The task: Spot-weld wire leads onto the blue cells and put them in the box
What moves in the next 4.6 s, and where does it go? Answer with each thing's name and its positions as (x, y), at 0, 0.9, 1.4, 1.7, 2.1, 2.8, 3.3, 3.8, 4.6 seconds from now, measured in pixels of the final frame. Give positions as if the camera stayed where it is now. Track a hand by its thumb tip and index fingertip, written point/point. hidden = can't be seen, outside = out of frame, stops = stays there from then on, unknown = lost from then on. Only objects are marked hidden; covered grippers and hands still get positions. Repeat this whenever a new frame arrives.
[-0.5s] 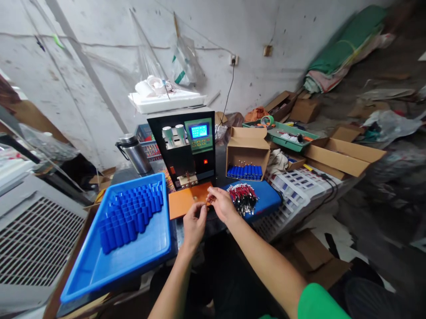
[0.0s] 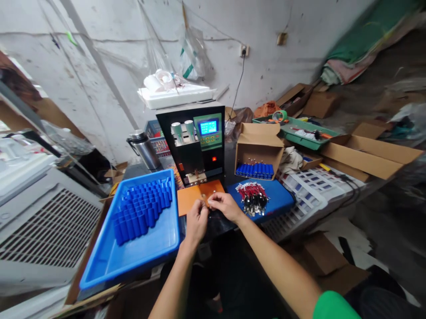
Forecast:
blue cylindrical cell: hidden hidden (190, 193) (199, 192) (200, 191) (199, 190) (199, 191) (200, 191) (204, 191)
small metal lead tab: (207, 205) (209, 195) (212, 191) (211, 188) (203, 185) (202, 184) (202, 185) (202, 185) hidden
left hand: (207, 205)/(206, 211) (166, 207)/(169, 199) (194, 194)/(188, 188) (205, 193)/(204, 192) (204, 193)/(203, 189) (204, 192)/(203, 189) (203, 193)/(202, 189) (204, 193)/(203, 189) (203, 205)/(204, 204)
right hand: (208, 202)/(209, 203) (208, 195)/(209, 197) (211, 190)/(212, 193) (210, 187)/(213, 190) (204, 183)/(204, 186) (201, 183)/(201, 186) (202, 184)/(201, 186) (203, 184)/(203, 187) (205, 186)/(210, 192)

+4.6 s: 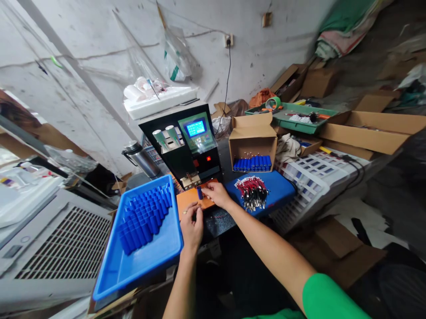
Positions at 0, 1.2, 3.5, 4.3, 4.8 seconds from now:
left hand: (200, 207)/(201, 206) (203, 193)/(200, 191) (200, 195)/(199, 188) (201, 194)/(199, 189) (202, 193)/(201, 191)

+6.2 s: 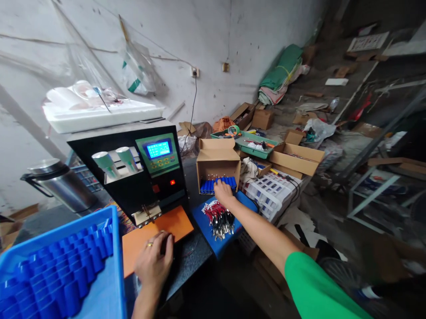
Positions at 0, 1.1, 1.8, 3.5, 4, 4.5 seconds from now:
right hand: (218, 188)/(215, 185) (244, 200)/(240, 195) (241, 201)/(236, 197) unknown

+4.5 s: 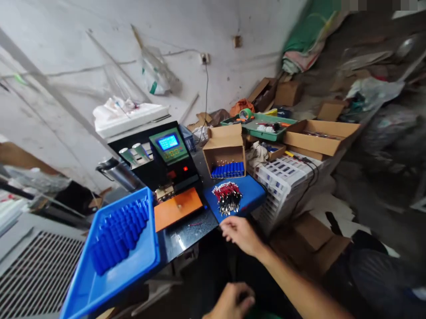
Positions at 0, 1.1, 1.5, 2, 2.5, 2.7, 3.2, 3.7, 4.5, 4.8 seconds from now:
blue cylindrical cell: hidden hidden hidden hidden hidden hidden hidden (130, 253) (141, 233) (175, 208)
small metal lead tab: hidden hidden (200, 228) (195, 235) (190, 241) (189, 247) (196, 249) (198, 246) (202, 224) (191, 203)
right hand: (218, 229)/(217, 233) (204, 245)/(195, 247) (204, 226)/(203, 226) (199, 224)/(201, 225) (190, 238)/(192, 238) (186, 246)/(191, 248) (194, 248)/(199, 252) (195, 246)/(199, 249) (200, 223)/(203, 226) (191, 203)/(193, 204)

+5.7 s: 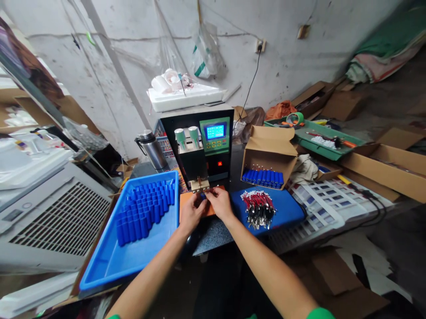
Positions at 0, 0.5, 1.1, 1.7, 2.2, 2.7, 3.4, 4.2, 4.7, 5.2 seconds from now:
left hand: (207, 199)/(206, 192) (206, 199)/(205, 192) (206, 199)/(206, 192) (206, 200)/(206, 192) (206, 200)/(205, 192) (207, 199)/(206, 192) (207, 200)/(206, 196) (206, 212)/(205, 210) stops
right hand: (205, 191)/(204, 192) (204, 191)/(203, 192) (205, 192)/(203, 193) (205, 191)/(203, 193) (205, 191)/(203, 194) (205, 191)/(204, 193) (207, 199)/(208, 201) (206, 198)/(208, 202) (207, 203)/(208, 205) (208, 204)/(209, 207)

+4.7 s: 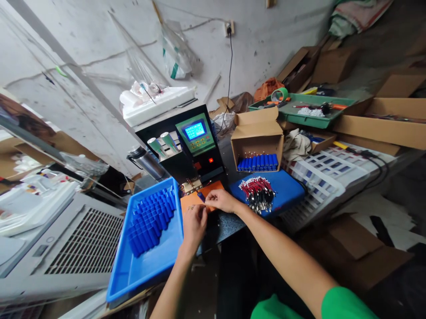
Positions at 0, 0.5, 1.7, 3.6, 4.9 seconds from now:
left hand: (206, 208)/(207, 210) (204, 209)/(205, 208) (203, 198)/(203, 197) stops
right hand: (204, 203)/(206, 204) (205, 204)/(207, 205) (206, 191)/(210, 195) (199, 191)/(201, 194) (205, 192)/(208, 195)

